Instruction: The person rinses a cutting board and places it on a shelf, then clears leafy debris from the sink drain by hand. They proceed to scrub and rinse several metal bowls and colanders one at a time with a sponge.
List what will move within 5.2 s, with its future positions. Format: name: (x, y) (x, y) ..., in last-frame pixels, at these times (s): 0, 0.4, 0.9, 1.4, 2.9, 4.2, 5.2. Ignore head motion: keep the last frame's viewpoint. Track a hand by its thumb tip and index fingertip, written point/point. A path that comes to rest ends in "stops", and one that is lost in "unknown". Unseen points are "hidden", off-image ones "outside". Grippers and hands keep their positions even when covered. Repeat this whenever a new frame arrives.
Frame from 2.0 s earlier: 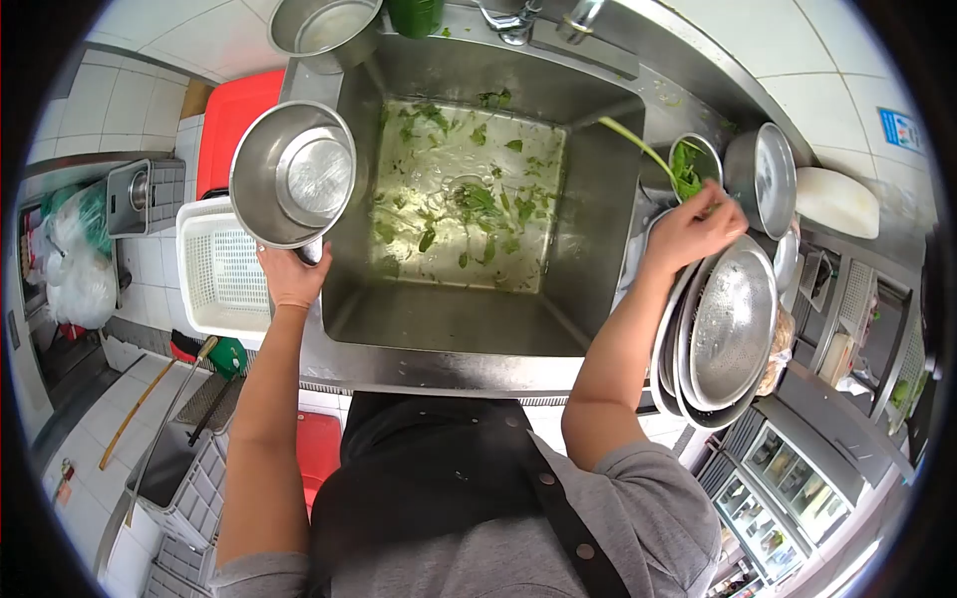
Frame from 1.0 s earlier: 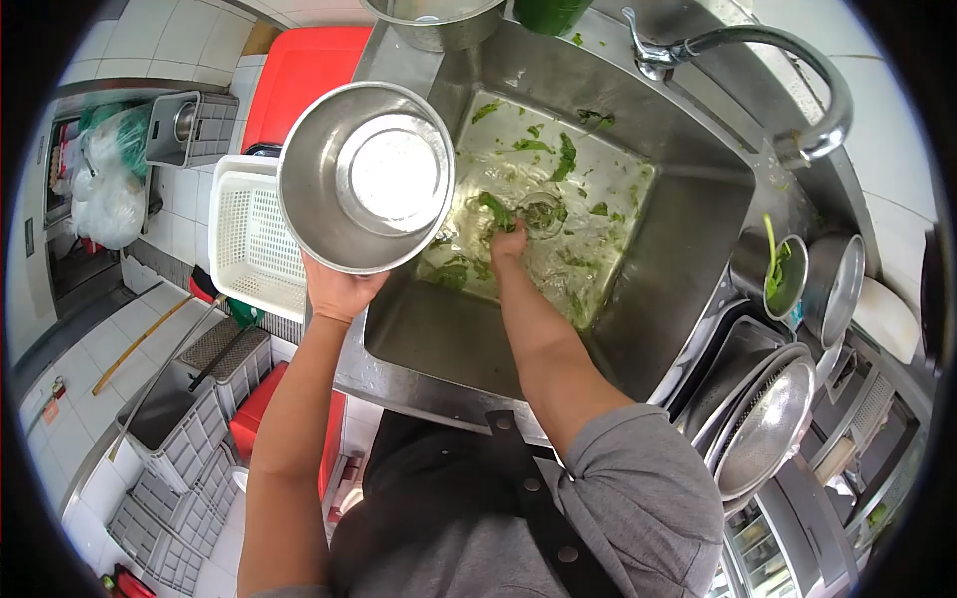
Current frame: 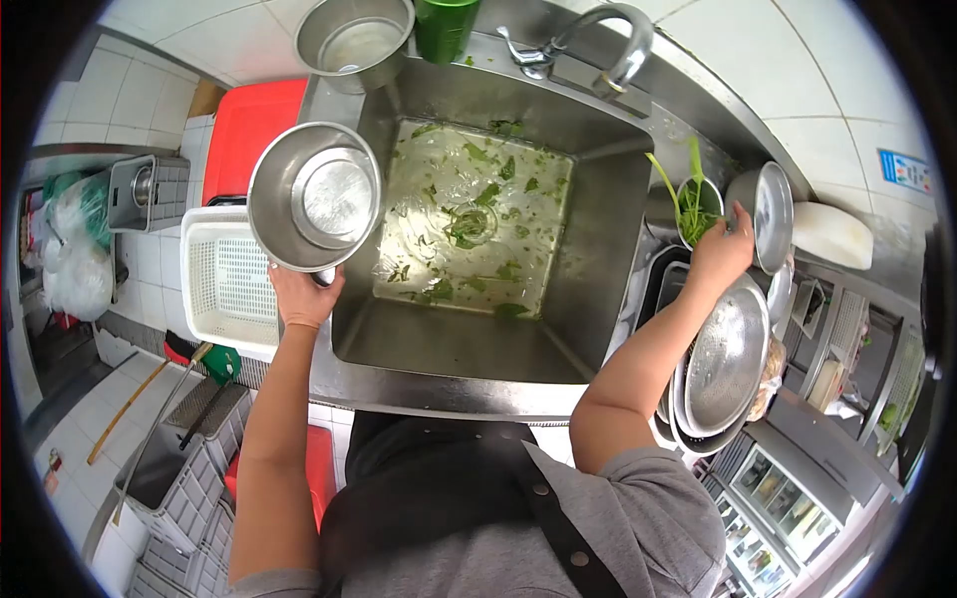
handful of broad green leaves: hidden hidden hidden hidden hidden (504, 226) (542, 219)
right hand: (723, 216)/(735, 204) (526, 149)/(532, 147) (524, 139)/(528, 139) (458, 205)/(478, 192) (516, 226)/(518, 216) (482, 217)/(516, 224) (545, 230)/(551, 223)

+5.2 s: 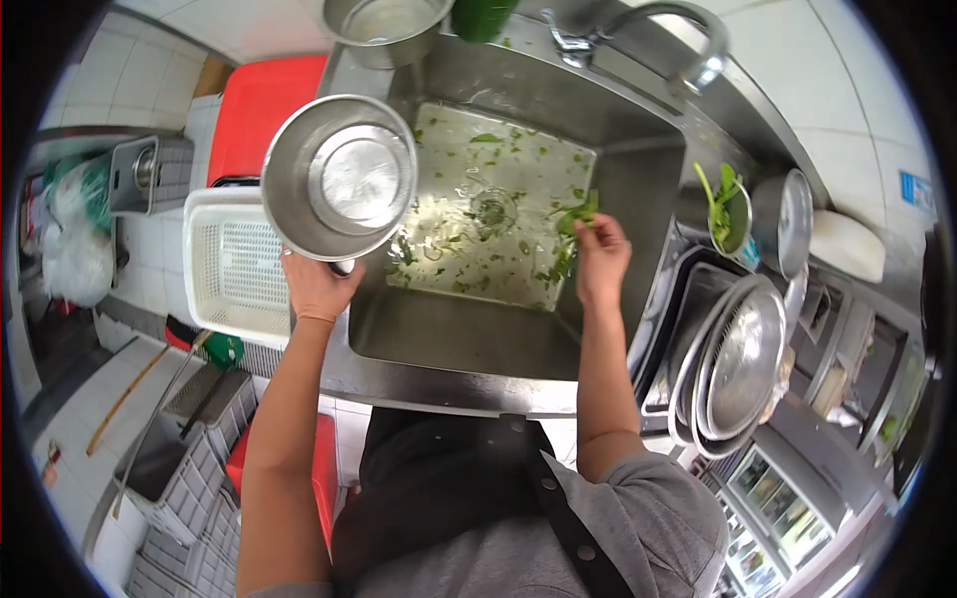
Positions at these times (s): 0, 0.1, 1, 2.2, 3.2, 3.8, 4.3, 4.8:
handful of broad green leaves: (577, 212) (669, 222) hidden hidden hidden hidden hidden hidden
green stem with leaf scraps: hidden hidden (557, 254) (491, 209) (769, 226) hidden hidden hidden
right hand: (580, 224)/(586, 217) (670, 232)/(678, 228) (551, 248)/(570, 254) (480, 223)/(487, 208) (758, 227)/(769, 227) (750, 221)/(753, 226) (539, 214)/(567, 234) (480, 176)/(497, 163)

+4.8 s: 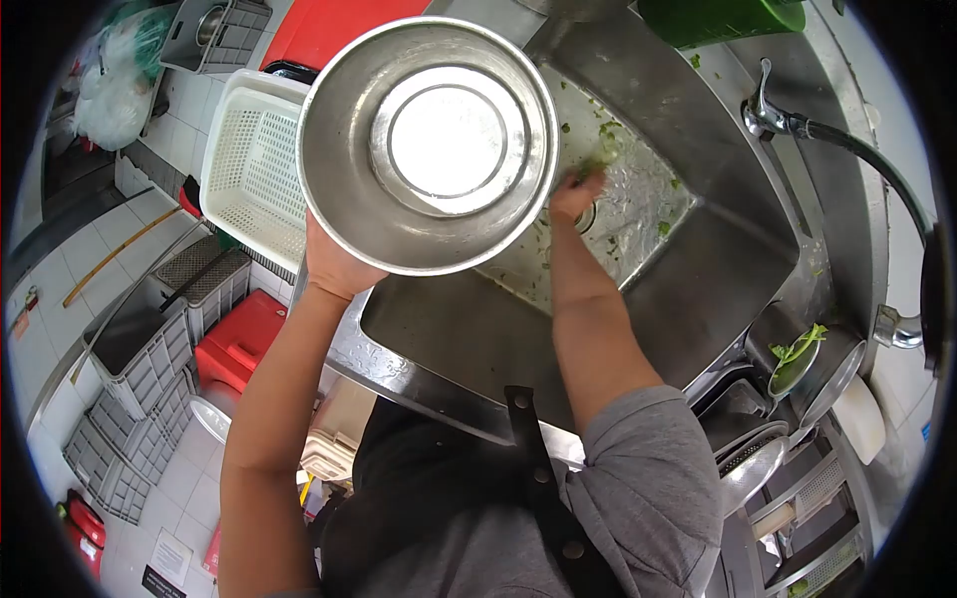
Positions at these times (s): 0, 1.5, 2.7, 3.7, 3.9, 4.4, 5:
clump of wet leaf scraps: (589, 169) (831, 461) hidden hidden hidden hidden hidden
pinch of dark leaf bits: hidden hidden (567, 209) (561, 209) (626, 252) hidden hidden
right hand: (573, 170)/(597, 164) (826, 457)/(831, 448) (585, 217)/(604, 221) (570, 215)/(570, 210) (636, 261)/(640, 252) (811, 383)/(818, 375) (602, 229)/(619, 223)

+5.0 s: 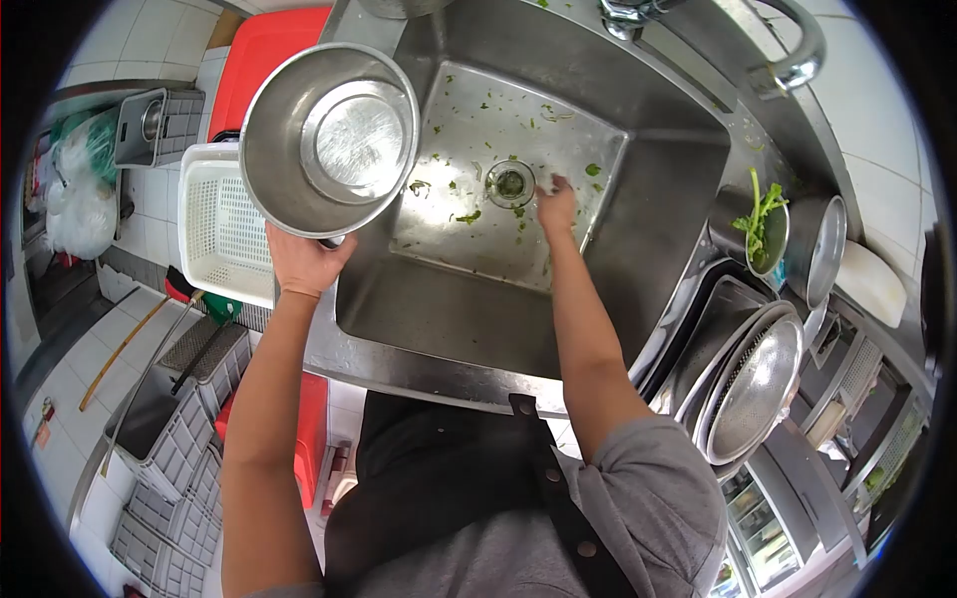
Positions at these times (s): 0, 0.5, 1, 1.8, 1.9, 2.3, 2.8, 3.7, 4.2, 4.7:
small leaf scraps with pale stem: hidden hidden (483, 163) (401, 243) (392, 253) (406, 283) (835, 272) hidden hidden hidden
right hand: (538, 184)/(553, 175) (491, 187)/(498, 182) (483, 167)/(482, 162) (399, 252)/(387, 242) (399, 258)/(388, 252) (418, 280)/(413, 279) (823, 273)/(829, 259) (577, 145)/(589, 146) (429, 160)/(428, 138) (399, 262)/(389, 253)

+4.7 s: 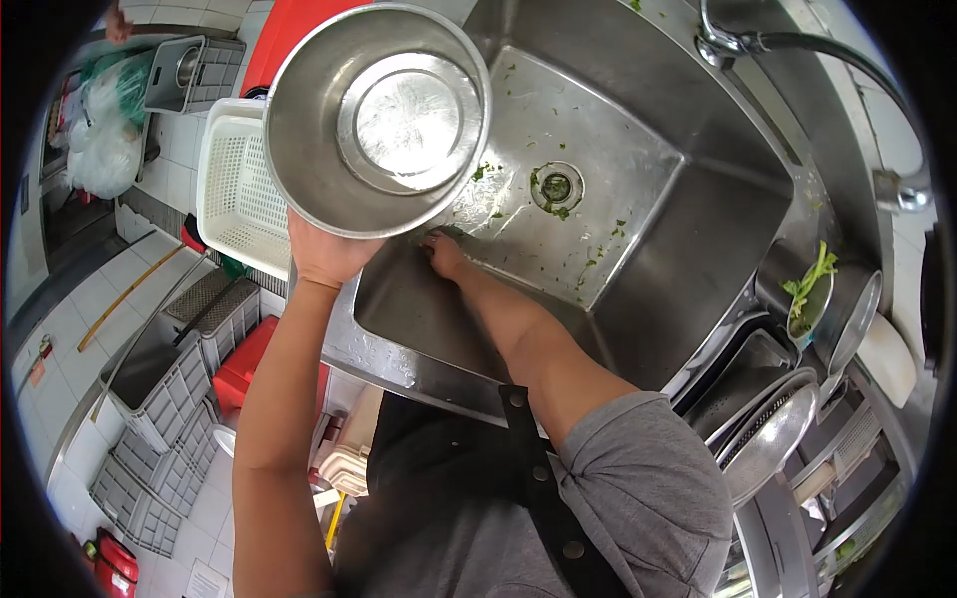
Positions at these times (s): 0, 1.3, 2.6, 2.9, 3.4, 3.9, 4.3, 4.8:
round metal drain strainer: (556, 187) (556, 187) (867, 373) (848, 351) (875, 363) (846, 248) (840, 254) (840, 254)
chrome faucet lever: (706, 21) (706, 21) (706, 21) (706, 21) (706, 21) (706, 21) (699, 25) (719, 37)
left hand: (389, 225)/(362, 180) (384, 218)/(361, 186) (386, 217)/(345, 177) (385, 220)/(329, 169) (371, 273)/(292, 217) (711, 206)/(738, 111) (681, 45)/(681, 6) (705, 179)/(639, 113)
right hand: (427, 250)/(418, 239) (703, 227)/(708, 212) (854, 388)/(857, 388) (824, 353)/(828, 356) (853, 376)/(856, 384) (865, 258)/(873, 257) (768, 286)/(785, 273) (685, 110)/(666, 96)

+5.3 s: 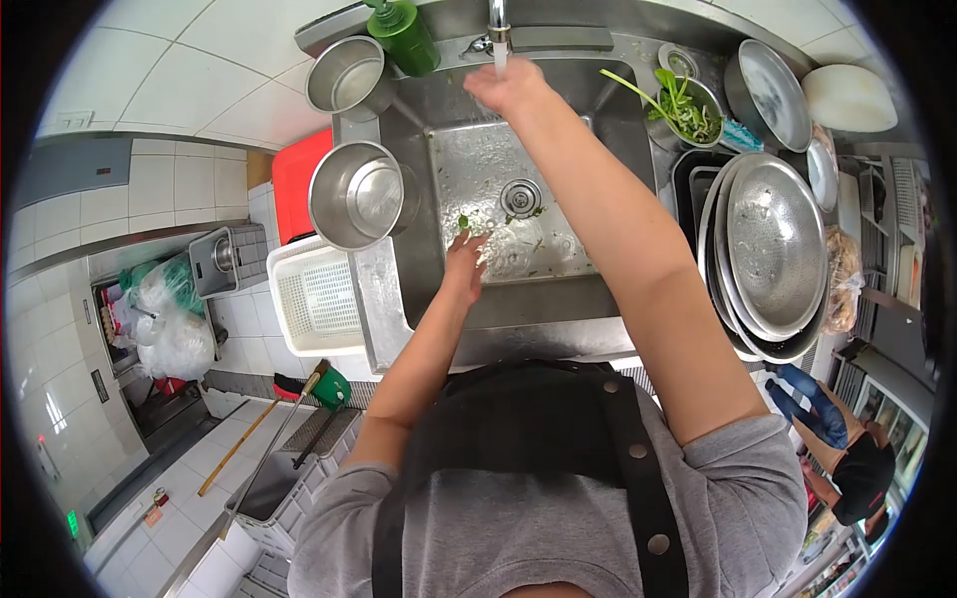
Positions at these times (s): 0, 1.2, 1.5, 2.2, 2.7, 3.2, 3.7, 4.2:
left hand: (485, 236)/(467, 231) (515, 55)/(531, 55) (536, 68)/(537, 83) (450, 253)/(453, 273) (507, 68)/(513, 75) (440, 279)/(431, 272) (423, 269)/(417, 264) (420, 268)/(416, 264)
right hand: (498, 61)/(481, 57) (537, 102)/(516, 117) (534, 138)/(532, 148) (543, 189)/(544, 207) (608, 221)/(604, 215) (592, 255)/(596, 244) (549, 221)/(569, 220) (499, 234)/(497, 230)

